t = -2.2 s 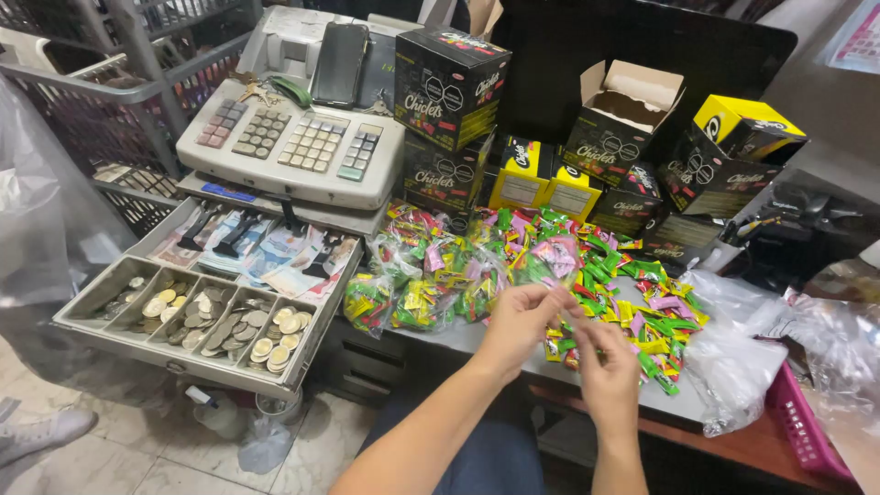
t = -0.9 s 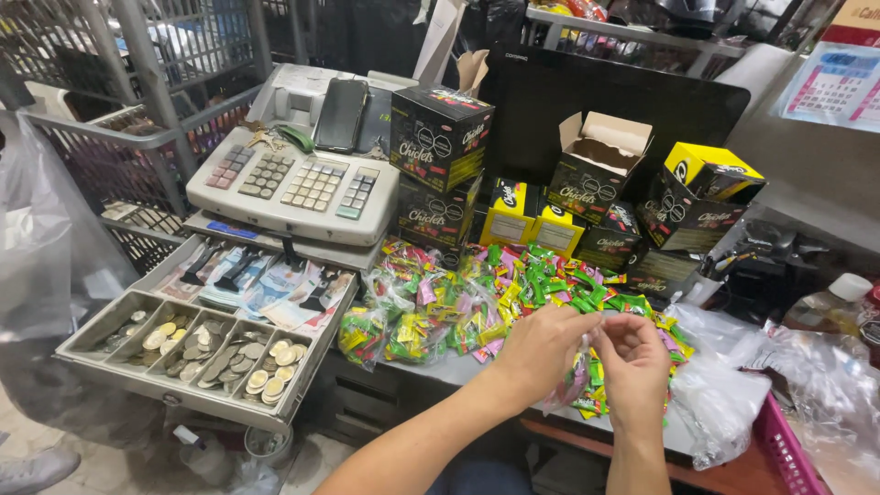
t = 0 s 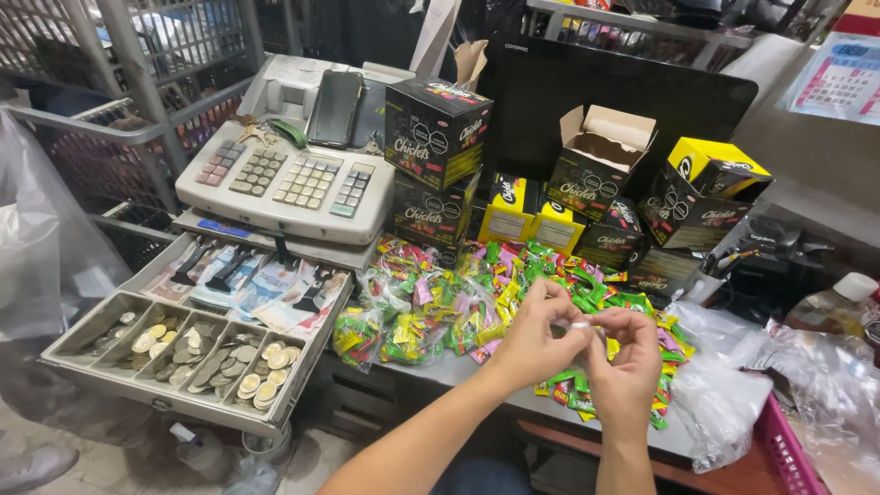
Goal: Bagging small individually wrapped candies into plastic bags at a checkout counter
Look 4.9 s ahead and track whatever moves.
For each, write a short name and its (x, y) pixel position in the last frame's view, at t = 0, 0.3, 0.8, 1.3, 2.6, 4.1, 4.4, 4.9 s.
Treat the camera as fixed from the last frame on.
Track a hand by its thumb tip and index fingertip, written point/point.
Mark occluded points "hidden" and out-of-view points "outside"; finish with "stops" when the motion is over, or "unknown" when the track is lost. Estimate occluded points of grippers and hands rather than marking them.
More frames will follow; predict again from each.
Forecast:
filled clear bag of candies: (573, 363) (567, 360) (564, 372) (563, 373) (553, 310) (469, 305) (441, 297) (441, 297)
left hand: (584, 329)/(581, 331) (583, 321)/(589, 319) (579, 314)/(589, 322) (588, 320)/(587, 330) (569, 325)/(561, 292) (542, 322)/(545, 303) (652, 447)/(660, 401) (619, 427)/(620, 396)
right hand: (586, 326)/(608, 324) (587, 326)/(591, 315) (593, 318)/(591, 320) (626, 308)/(623, 307) (588, 355)/(583, 331) (608, 318)/(610, 285) (696, 412)/(710, 380) (702, 377)/(698, 378)

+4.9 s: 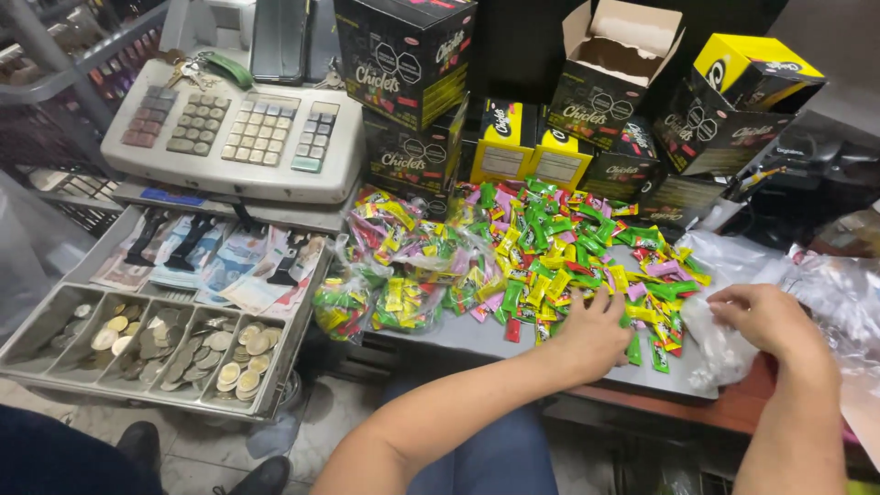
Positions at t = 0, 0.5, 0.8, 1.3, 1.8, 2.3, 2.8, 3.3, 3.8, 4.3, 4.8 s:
clear plastic bag: hidden hidden hidden hidden hidden (743, 347) (740, 361) (626, 318) (594, 319) (588, 315) (585, 308)
left hand: (626, 365)/(627, 333) (636, 361)/(639, 354) (657, 370)/(664, 360) (698, 407)/(704, 395) (715, 434)/(702, 399) (741, 427)/(734, 375) (640, 277)/(657, 283) (607, 320)/(596, 305) (536, 308)/(551, 289) (521, 284)/(530, 284) (507, 278)/(505, 290)
right hand: (714, 308)/(709, 308) (708, 339)/(731, 327) (770, 351)/(759, 334) (733, 358)/(734, 341) (734, 355)/(728, 345) (757, 341)/(760, 331) (817, 336)/(824, 339) (755, 318)/(730, 282) (655, 305)/(697, 294) (641, 341)/(661, 306) (676, 320)/(710, 308)

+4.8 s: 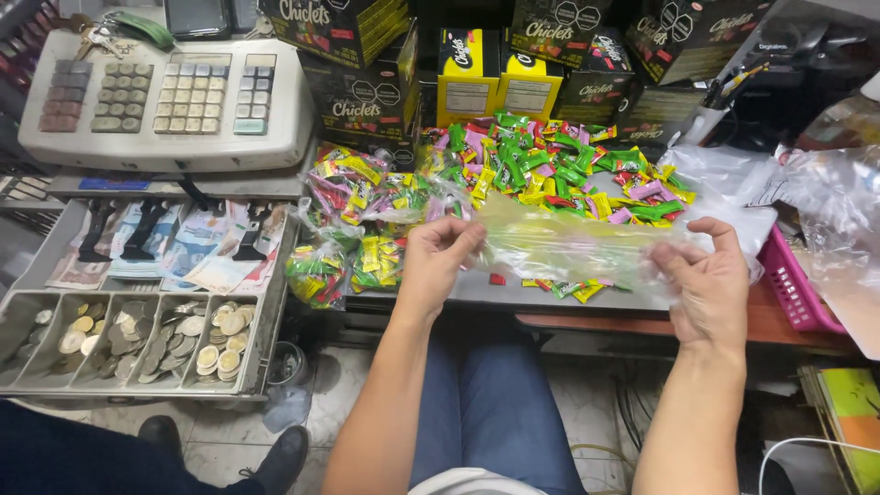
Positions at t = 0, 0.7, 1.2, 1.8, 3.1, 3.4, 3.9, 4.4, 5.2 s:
clear plastic bag: (567, 247) (524, 270) (522, 258) (526, 285) (474, 249) (510, 211) (519, 203) (521, 178) (525, 179)
left hand: (482, 228)/(481, 241) (542, 258)/(516, 284) (491, 279)/(503, 279) (517, 269)/(525, 260) (443, 253)/(475, 245) (475, 206)/(520, 204) (513, 177)/(523, 182) (502, 150)/(533, 153) (519, 136)/(527, 139)
right hand: (660, 247)/(694, 230) (542, 271)/(576, 259) (560, 272)/(548, 263) (555, 275)/(542, 266) (528, 277)/(541, 212) (517, 238)/(509, 195) (527, 167)/(527, 134) (557, 177)/(541, 159) (604, 130)/(608, 120)

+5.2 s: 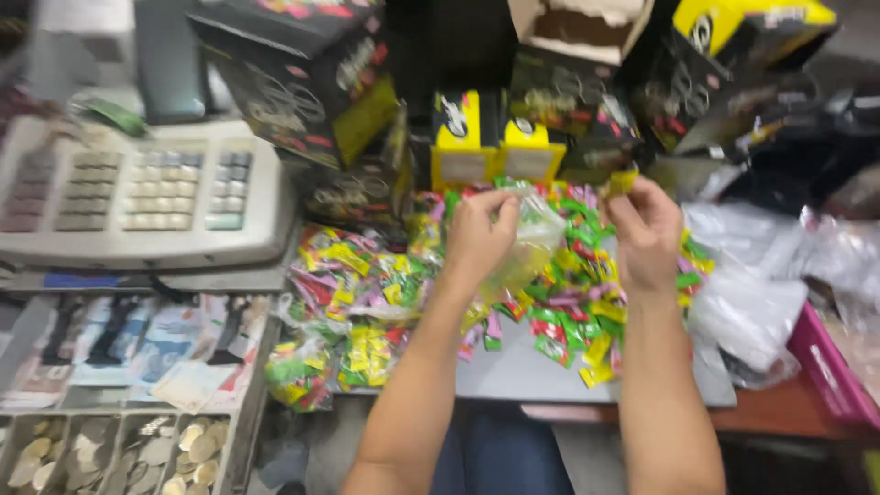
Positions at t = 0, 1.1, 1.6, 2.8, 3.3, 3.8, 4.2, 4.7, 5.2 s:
clear plastic bag: (524, 247) (542, 253) (536, 247) (540, 245) (547, 220) (547, 213) (565, 205) (568, 187) (559, 182)
left hand: (516, 204)/(524, 204) (523, 233)/(540, 194) (520, 223)/(533, 192) (524, 210)/(533, 184) (526, 210)/(524, 168) (530, 204)/(527, 158) (546, 178)/(544, 133) (557, 151)/(580, 113) (536, 152)/(571, 105)
right hand: (608, 194)/(612, 185) (566, 264)/(557, 246) (589, 229)/(587, 216) (624, 174)/(638, 165) (626, 174)/(643, 172) (584, 216)/(580, 194) (578, 224)/(570, 214) (652, 165)/(674, 160) (641, 115)/(645, 88)

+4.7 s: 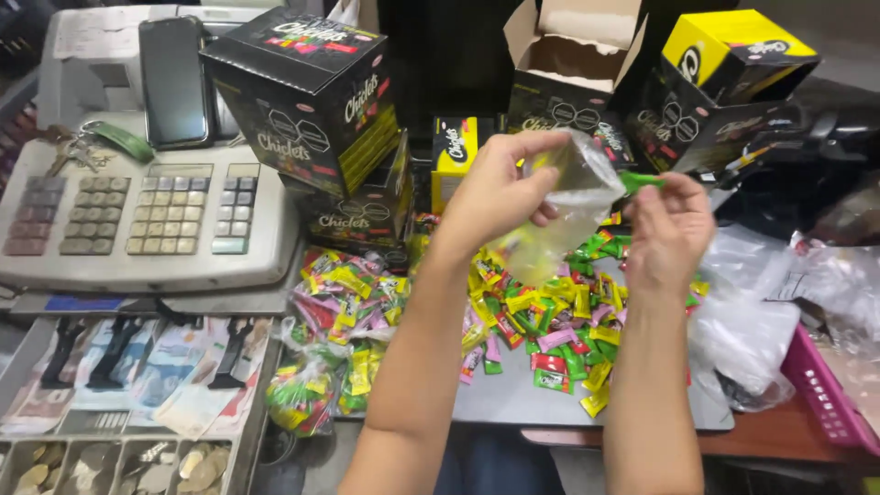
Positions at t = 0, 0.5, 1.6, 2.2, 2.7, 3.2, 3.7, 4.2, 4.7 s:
clear plastic bag: (564, 206) (554, 202) (528, 181) (526, 184) (542, 255) (606, 159) (619, 134) (612, 141) (582, 122)
left hand: (553, 172)/(574, 137) (532, 173)/(565, 129) (505, 151)/(532, 111) (495, 149)/(534, 116) (556, 198)/(596, 170) (568, 175)/(536, 84) (574, 176)/(584, 152) (576, 169)/(569, 152) (537, 133)/(534, 127)
right hand: (644, 185)/(665, 180) (632, 140)/(635, 116) (582, 190)/(575, 170) (623, 154)/(620, 139) (576, 234)/(571, 250) (629, 159)/(580, 112) (586, 159)/(605, 124) (569, 165)/(586, 138) (630, 127)/(657, 114)

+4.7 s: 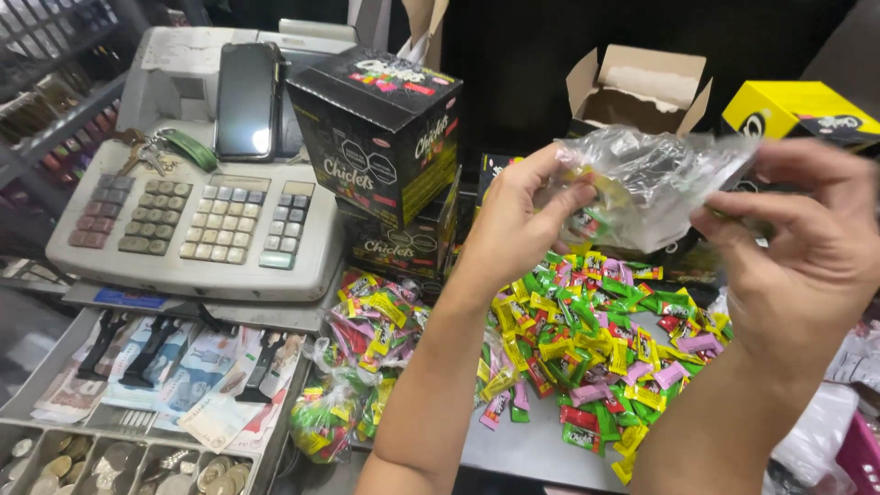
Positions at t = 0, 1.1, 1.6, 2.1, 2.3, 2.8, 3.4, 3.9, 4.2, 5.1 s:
clear plastic bag: (643, 188) (637, 286) (637, 291) (614, 259) (595, 260) (596, 228) (588, 230) (583, 232) (586, 254) (595, 245)
green and red wrapped candy: hidden hidden hidden hidden hidden hidden hidden (672, 199) (622, 200) hidden
left hand: (594, 193)/(592, 188) (129, 420)/(256, 480) (608, 262)/(613, 253) (593, 235)/(611, 230) (567, 225)/(606, 231) (556, 214)/(604, 179) (559, 216)/(595, 177) (561, 212)/(596, 184) (579, 234)/(622, 198) (578, 235)/(615, 184)
right hand: (694, 199)/(726, 191) (661, 255)/(663, 243) (649, 280)/(636, 240) (642, 244)/(636, 212) (638, 225)/(632, 205) (559, 318)/(588, 305) (609, 279)/(600, 267) (646, 187)/(659, 171) (605, 196)/(616, 178) (621, 268)/(620, 257)

